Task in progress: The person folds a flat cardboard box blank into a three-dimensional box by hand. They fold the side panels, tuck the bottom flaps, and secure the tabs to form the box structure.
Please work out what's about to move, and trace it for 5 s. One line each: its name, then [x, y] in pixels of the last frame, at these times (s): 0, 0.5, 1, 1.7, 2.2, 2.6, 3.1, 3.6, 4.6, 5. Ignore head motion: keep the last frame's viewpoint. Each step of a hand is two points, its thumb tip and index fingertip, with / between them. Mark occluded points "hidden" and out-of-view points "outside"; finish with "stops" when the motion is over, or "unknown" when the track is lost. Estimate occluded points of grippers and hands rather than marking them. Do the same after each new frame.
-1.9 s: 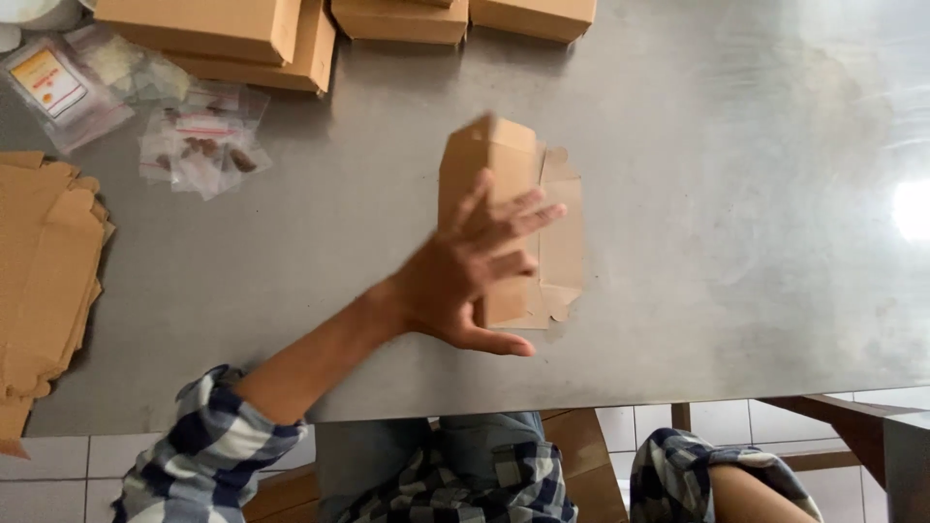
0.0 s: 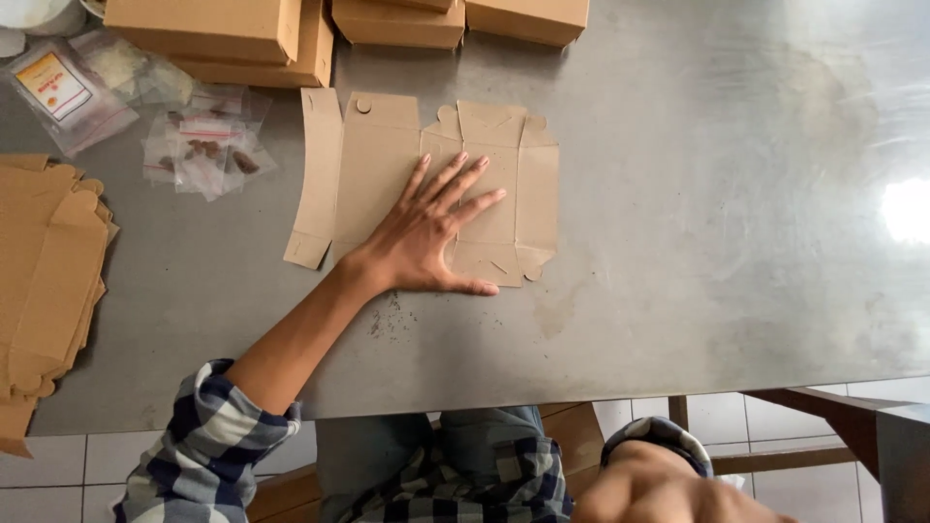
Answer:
brown cardboard box blank: [424, 186] [425, 181] [429, 180] [425, 164] stops
left hand: [495, 300]/[500, 197] [492, 291]/[496, 184] [496, 289]/[503, 189] [496, 251]/[491, 221] [474, 191]/[480, 204] [464, 186]/[472, 205] [471, 187]/[475, 203] [495, 208]/[494, 195] [488, 198]/[492, 206] [490, 199]/[495, 204]

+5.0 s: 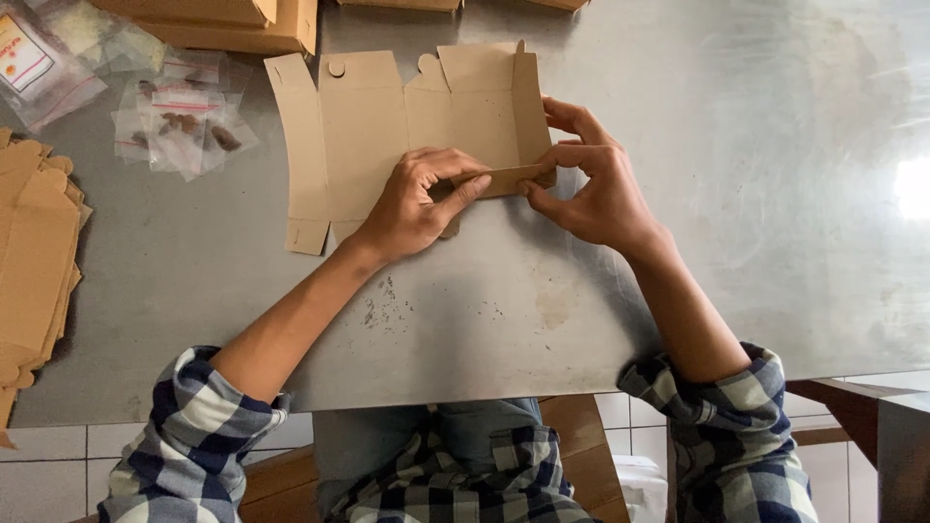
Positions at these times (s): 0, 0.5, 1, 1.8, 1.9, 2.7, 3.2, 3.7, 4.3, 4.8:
brown cardboard box blank: [411, 139] [410, 139] [408, 139] [409, 139] [409, 139] [416, 143] [417, 143] [421, 139] [441, 115] [522, 135]
left hand: [490, 182]/[495, 187] [490, 186]/[498, 188] [489, 184]/[498, 186] [493, 190]/[503, 184] [493, 190]/[506, 186] [494, 208]/[502, 202] [493, 199]/[495, 193] [525, 304]/[512, 277] [442, 171]/[429, 145] [476, 218]/[451, 233]
right hand: [529, 188]/[531, 183] [523, 187]/[527, 181] [516, 186]/[524, 179] [517, 191]/[517, 189] [513, 194]/[516, 189] [507, 212]/[520, 215] [509, 193]/[511, 195] [540, 150]/[540, 156] [564, 153]/[557, 157] [555, 176]/[568, 192]

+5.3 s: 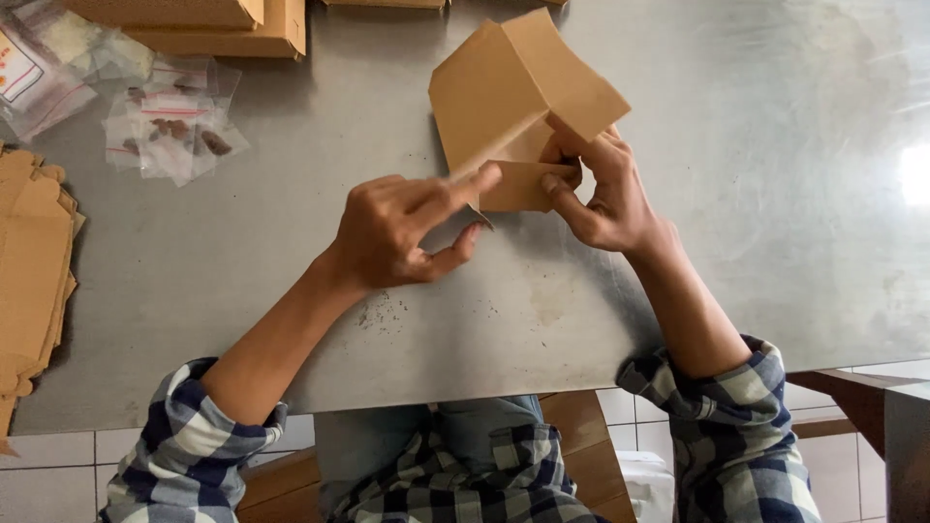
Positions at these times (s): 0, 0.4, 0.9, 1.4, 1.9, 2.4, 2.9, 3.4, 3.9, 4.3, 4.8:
brown cardboard box blank: [516, 116] [511, 124] [514, 119] [518, 115] [511, 125] [513, 122] [504, 128] [506, 137] [510, 136] [512, 121] [508, 120]
left hand: [478, 229]/[493, 182] [475, 195]/[466, 185] [475, 189]/[473, 182] [473, 190]/[467, 183] [474, 188]/[466, 182] [476, 186]/[462, 181] [479, 206]/[468, 206] [485, 222]/[450, 224] [487, 226]/[435, 221] [466, 208]/[457, 195] [481, 205]/[453, 206]
right hand: [555, 178]/[536, 145] [548, 175]/[533, 172] [504, 190]/[507, 187] [500, 177]/[507, 188] [493, 186]/[476, 177] [496, 187]/[487, 188] [492, 201]/[491, 205] [491, 206]/[493, 216] [485, 228]/[484, 213] [486, 218]/[488, 200] [498, 203]/[494, 206]

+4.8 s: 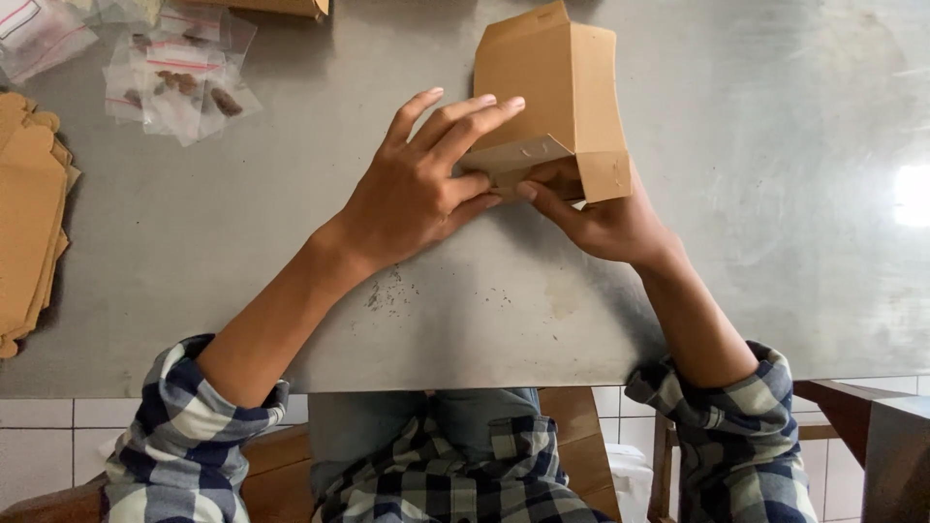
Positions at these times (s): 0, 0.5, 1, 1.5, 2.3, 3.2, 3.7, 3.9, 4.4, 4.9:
brown cardboard box blank: [546, 102] [544, 101] [518, 83] [540, 88] [518, 92] [512, 97] [512, 93] [511, 92] [518, 99] [564, 111]
left hand: [510, 190]/[480, 188] [511, 191]/[472, 186] [503, 175]/[503, 168] [510, 176]/[518, 162] [500, 160]/[471, 173] [508, 174]/[506, 181] [508, 170]/[516, 168] [502, 166]/[506, 163] [515, 179]/[491, 182] [515, 174]/[510, 173]
right hand: [526, 189]/[520, 192] [524, 189]/[519, 186] [536, 171]/[556, 150] [535, 166]/[543, 174] [513, 202]/[534, 208] [543, 163]/[553, 166] [553, 158]/[551, 155] [546, 164]/[559, 162] [587, 126]/[599, 125] [598, 119]/[604, 65]

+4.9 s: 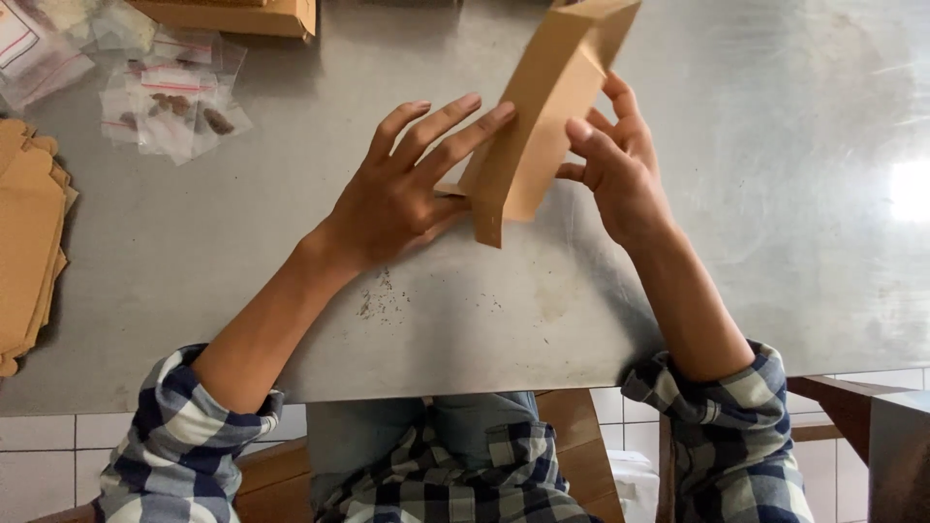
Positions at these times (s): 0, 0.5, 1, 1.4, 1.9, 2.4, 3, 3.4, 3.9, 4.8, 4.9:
brown cardboard box blank: [541, 119] [542, 76] [485, 136] [477, 135] [497, 135] [494, 126] [490, 134] [499, 128] [462, 176] [494, 125] [503, 117]
left hand: [495, 180]/[491, 180] [439, 133]/[423, 52] [389, 115]/[333, 69] [474, 219]/[490, 133] [489, 251]/[521, 199] [497, 229]/[490, 226] [491, 245]/[468, 230] [495, 258]/[471, 237] [504, 234]/[481, 264] [475, 214]/[434, 239] [465, 206]/[428, 231]
right hand: [573, 126]/[580, 74] [575, 144]/[599, 85] [508, 195]/[619, 135] [489, 221]/[547, 143] [539, 221]/[534, 188] [537, 177]/[548, 183] [548, 154]/[567, 145] [545, 159]/[566, 155] [548, 171]/[575, 158] [552, 162]/[542, 129] [551, 160]/[542, 123]

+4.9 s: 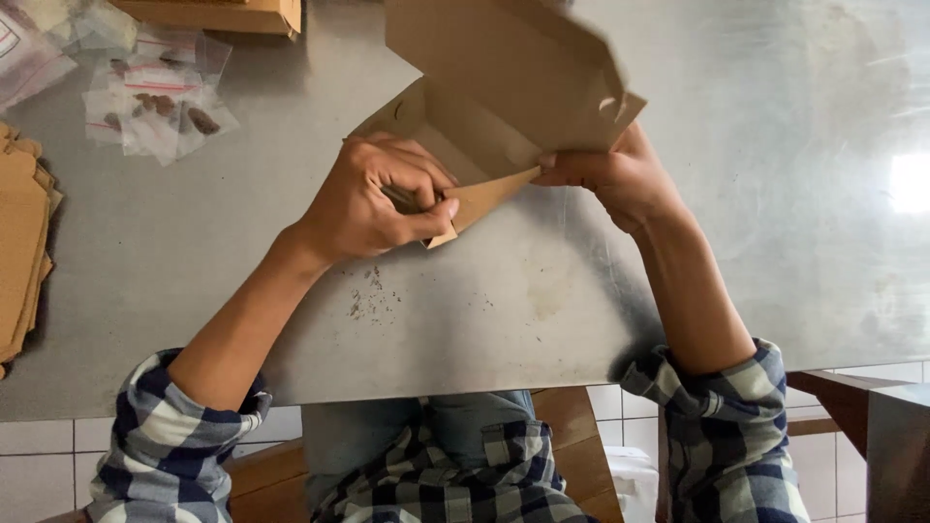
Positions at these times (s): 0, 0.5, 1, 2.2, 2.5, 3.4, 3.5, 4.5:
brown cardboard box blank: [491, 113] [486, 118] [493, 109] [446, 113] [424, 173] [421, 159] [419, 163] [427, 165]
left hand: [455, 204]/[417, 229] [447, 211]/[408, 234] [451, 190]/[414, 223] [456, 184]/[465, 133] [471, 181]/[473, 168] [390, 211]/[390, 199] [392, 215]/[392, 204] [395, 224]/[392, 210]
right hand: [541, 156]/[532, 118] [546, 165]/[536, 124] [560, 149]/[555, 122] [544, 150]/[542, 139] [588, 123]/[539, 162] [528, 156]/[529, 163] [531, 154]/[532, 161] [523, 167]/[541, 174]

